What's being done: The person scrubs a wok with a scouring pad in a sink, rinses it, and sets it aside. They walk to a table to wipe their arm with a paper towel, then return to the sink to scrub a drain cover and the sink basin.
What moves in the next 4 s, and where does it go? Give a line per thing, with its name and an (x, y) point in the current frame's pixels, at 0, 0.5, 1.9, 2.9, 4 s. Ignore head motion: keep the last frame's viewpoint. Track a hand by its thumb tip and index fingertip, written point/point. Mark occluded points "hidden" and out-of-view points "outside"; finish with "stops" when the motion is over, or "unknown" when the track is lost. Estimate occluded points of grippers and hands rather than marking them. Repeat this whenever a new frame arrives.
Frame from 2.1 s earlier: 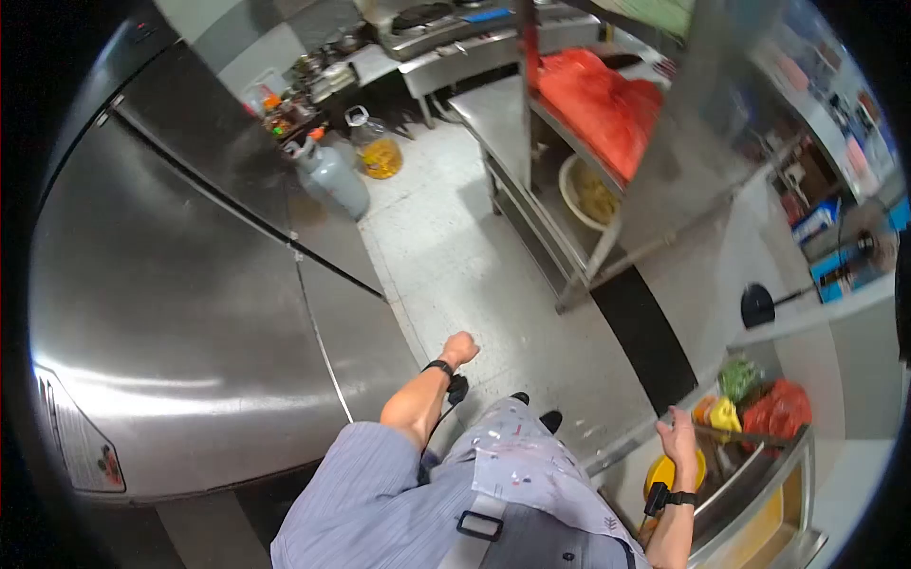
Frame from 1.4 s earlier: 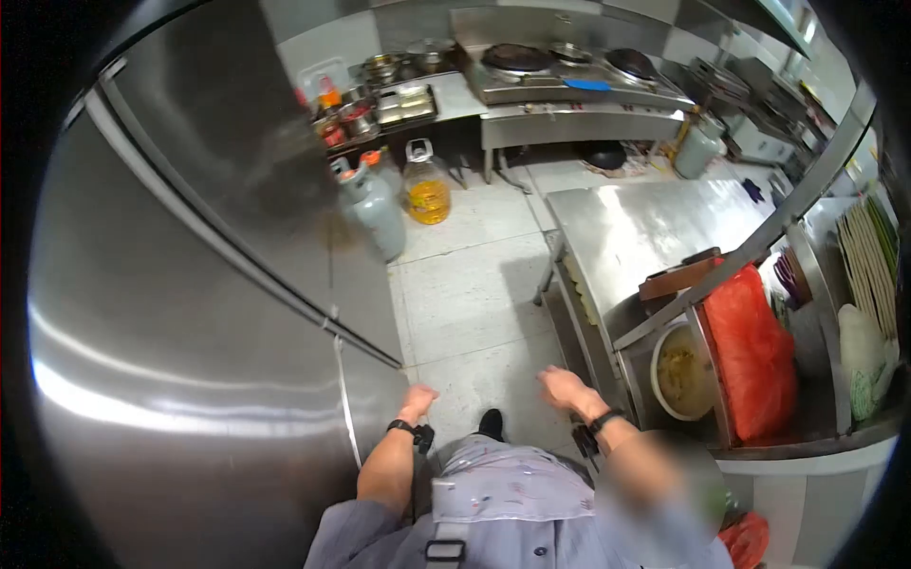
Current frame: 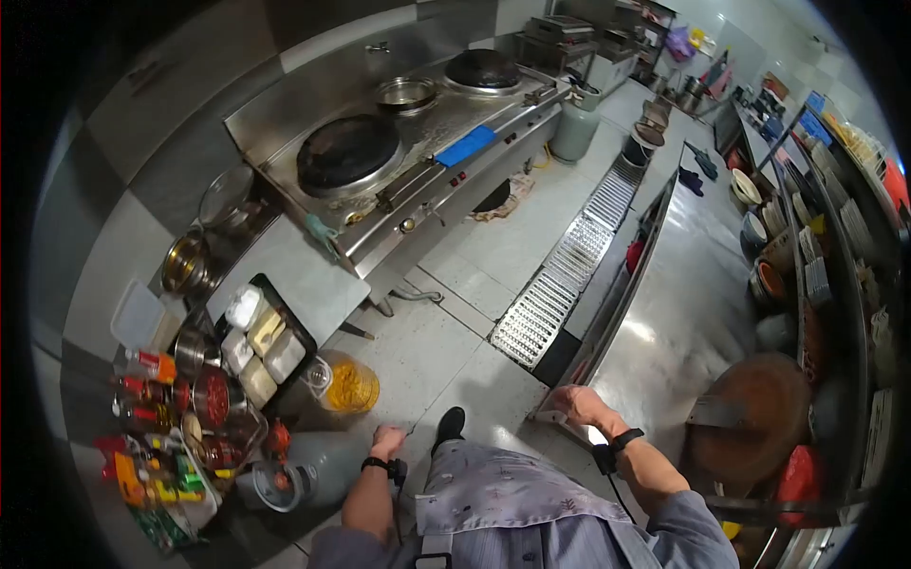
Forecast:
left hand: (402, 434)/(402, 431) (397, 378)/(396, 379) (407, 375)/(408, 376) (506, 407)/(502, 407) (682, 556)/(683, 553)
right hand: (560, 406)/(558, 396) (559, 385)/(559, 381) (559, 392)/(564, 385) (595, 535)/(595, 535) outside

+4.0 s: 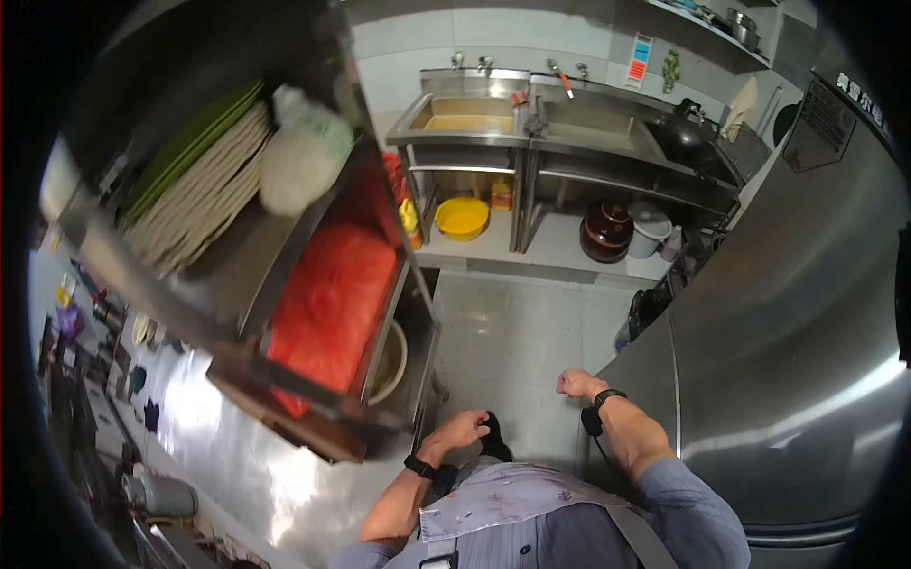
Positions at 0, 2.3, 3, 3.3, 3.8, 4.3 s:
left hand: (487, 430)/(486, 418) (488, 337)/(487, 343) (481, 253)/(479, 258) (496, 208)/(496, 213) (496, 233)/(495, 236) (529, 213)/(528, 219)
right hand: (560, 390)/(559, 390) (586, 243)/(584, 239) (601, 153)/(601, 157) (604, 122)/(604, 127) (593, 135)/(592, 138) (593, 145)/(592, 149)

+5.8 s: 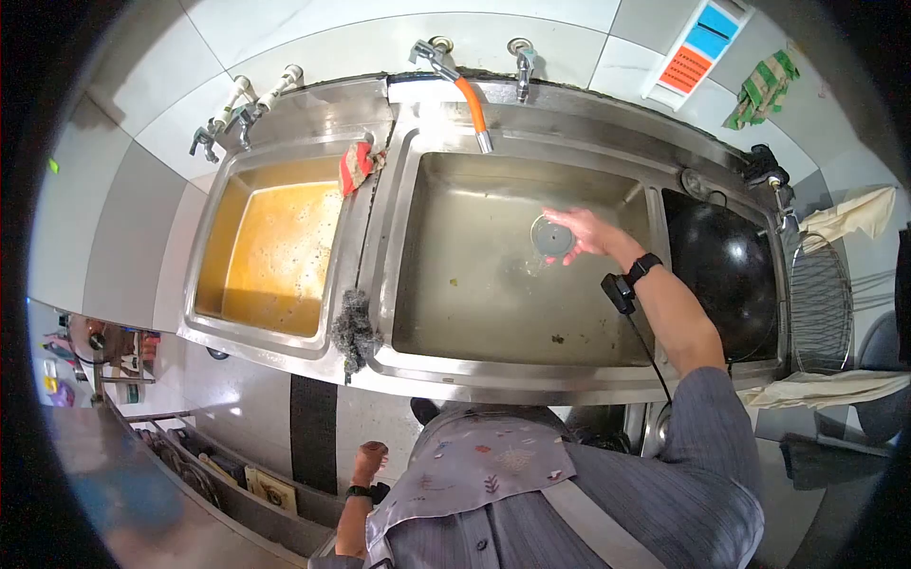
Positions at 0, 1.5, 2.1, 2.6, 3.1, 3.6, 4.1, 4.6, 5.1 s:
steel wool scouring pad: (353, 330) (353, 330) (353, 330) (353, 330) (353, 330) (372, 318) (294, 321) (265, 335) (325, 233)
round dark gray metal drain cover: (552, 236) (577, 272) (561, 268) (541, 262) (614, 164) (634, 168) (651, 172) stops
left hand: (385, 447)/(387, 447) (391, 448)/(392, 448) (389, 451)/(391, 452) (384, 440)/(385, 440) (323, 365)/(310, 353) (380, 339)/(356, 305) (299, 339)/(275, 319) (256, 339)/(251, 323) (243, 309)/(246, 294)
right hand: (544, 226)/(542, 232) (563, 273)/(565, 262) (545, 293)/(553, 284) (526, 264)/(525, 257) (607, 165)/(622, 150) (624, 159)/(645, 143) (417, 241)/(422, 192) (256, 367)/(235, 312) (320, 248)/(305, 220)

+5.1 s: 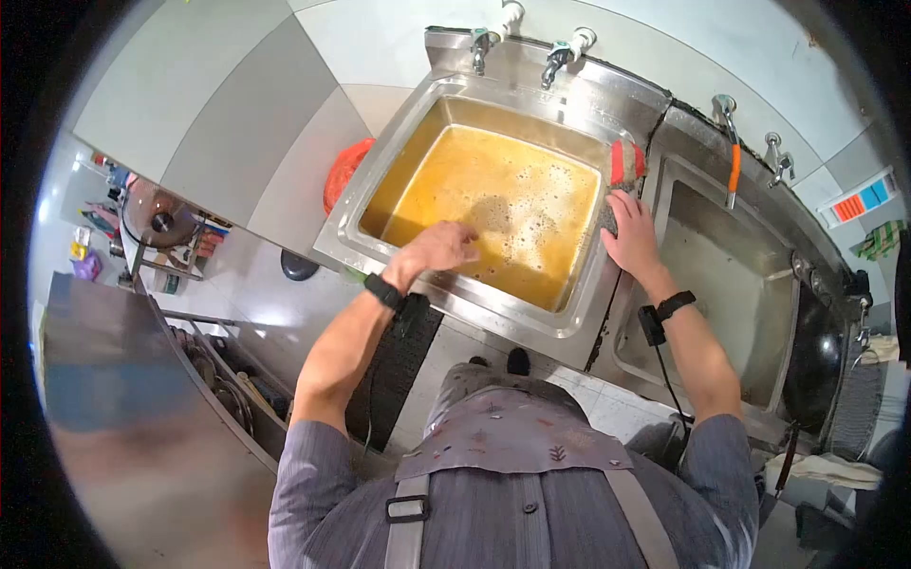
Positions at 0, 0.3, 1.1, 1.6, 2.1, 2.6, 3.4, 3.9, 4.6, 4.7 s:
steel wool scouring pad: (611, 218) (608, 222) (603, 222) (602, 224) (592, 209) (598, 215) (567, 211) (504, 195) (492, 188) (485, 179)
round light gray metal drain cover: hidden hidden hidden hidden hidden (508, 195) (504, 188) (476, 166) (469, 177) (472, 175)
left hand: (477, 255)/(474, 238) (490, 217)/(498, 208) (495, 226)/(498, 225) (499, 227)/(502, 220) (508, 216)/(513, 206) (499, 194)/(502, 192) (499, 187)/(512, 180) (480, 147)/(495, 154) (461, 151)/(482, 162) (468, 153)/(491, 162)
right hand: (609, 231)/(610, 199) (604, 231)/(607, 196) (585, 226)/(594, 187) (583, 227)/(596, 188) (578, 228)/(594, 192) (582, 231)/(598, 192) (561, 209)/(565, 181) (492, 198)/(494, 169) (482, 181)/(494, 162) (472, 175)/(482, 158)

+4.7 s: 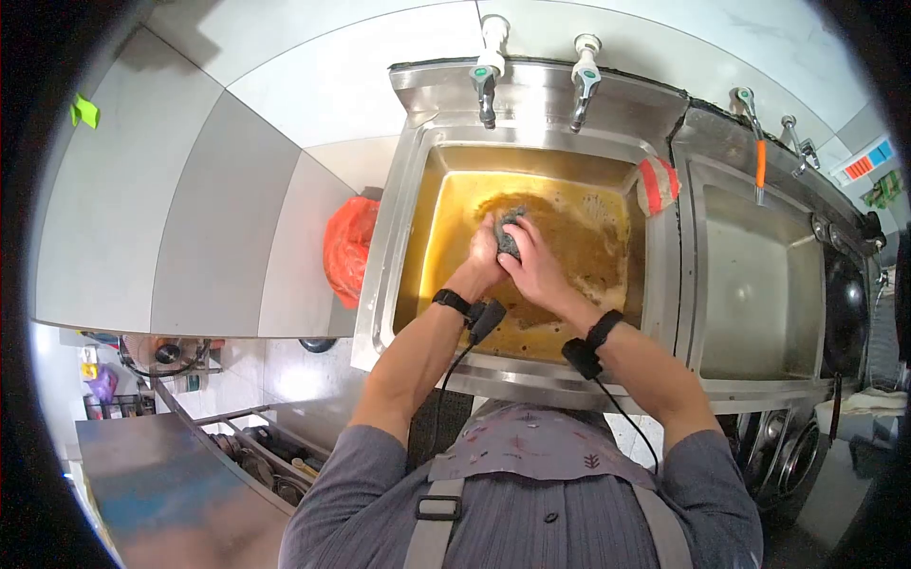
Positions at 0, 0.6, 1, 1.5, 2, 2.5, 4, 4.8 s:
steel wool scouring pad: (510, 233) (518, 224) (512, 227) (571, 267) (530, 209) (531, 229) hidden (516, 232)
round light gray metal drain cover: (500, 238) (512, 241) (513, 238) (514, 234) (520, 243) (517, 224) (487, 227) (505, 244)
left hand: (487, 213)/(516, 217) (502, 219)/(525, 218) (506, 221)/(533, 221) (494, 208)/(523, 207) (499, 210)/(533, 217) (505, 200)/(532, 208) (473, 196)/(497, 204) (496, 211)/(524, 219)
right hand: (511, 252)/(515, 226) (520, 241)/(520, 218) (521, 247)/(518, 225) (562, 254)/(566, 240) (520, 228)/(523, 215) (528, 240)/(534, 231) (561, 257)/(560, 244) (529, 252)/(521, 228)

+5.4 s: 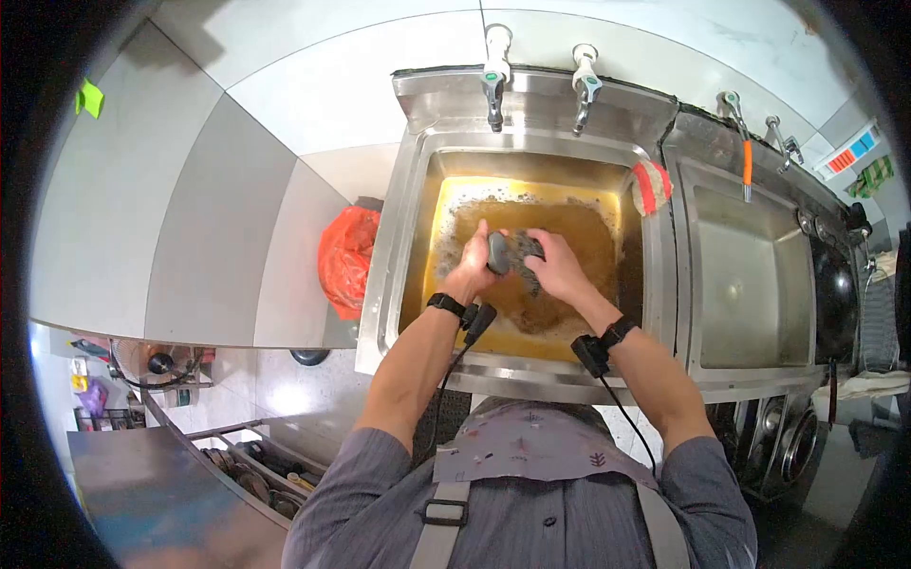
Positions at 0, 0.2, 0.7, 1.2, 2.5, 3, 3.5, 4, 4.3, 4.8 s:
steel wool scouring pad: (528, 253) (511, 242) (554, 259) (567, 270) (683, 274) (686, 276) (686, 276) (686, 276) (686, 276) hidden
round dark gray metal drain cover: (804, 220) (804, 220) (804, 220) (804, 220) (804, 220) (804, 220) (804, 220) (802, 222) (784, 224) (570, 223)
round light gray metal drain cover: (497, 252) (501, 252) (505, 238) (501, 246) (696, 173) (683, 167) stops
left hand: (482, 221)/(510, 234) (488, 213)/(524, 228) (511, 225)/(523, 224) (510, 258)/(505, 248) (700, 170)/(690, 160) (684, 160)/(678, 146) (697, 163)/(697, 146) (687, 182)/(690, 165) (727, 211)/(720, 196) (576, 191)/(605, 199)
right hand: (529, 265)/(533, 240) (514, 258)/(514, 231) (560, 262)/(555, 245) (581, 282)/(575, 268) (708, 308)/(723, 268) (757, 313)/(761, 292) (806, 249)/(817, 230) (803, 230)/(807, 220) (794, 232)/(789, 225) (634, 254)/(639, 214)

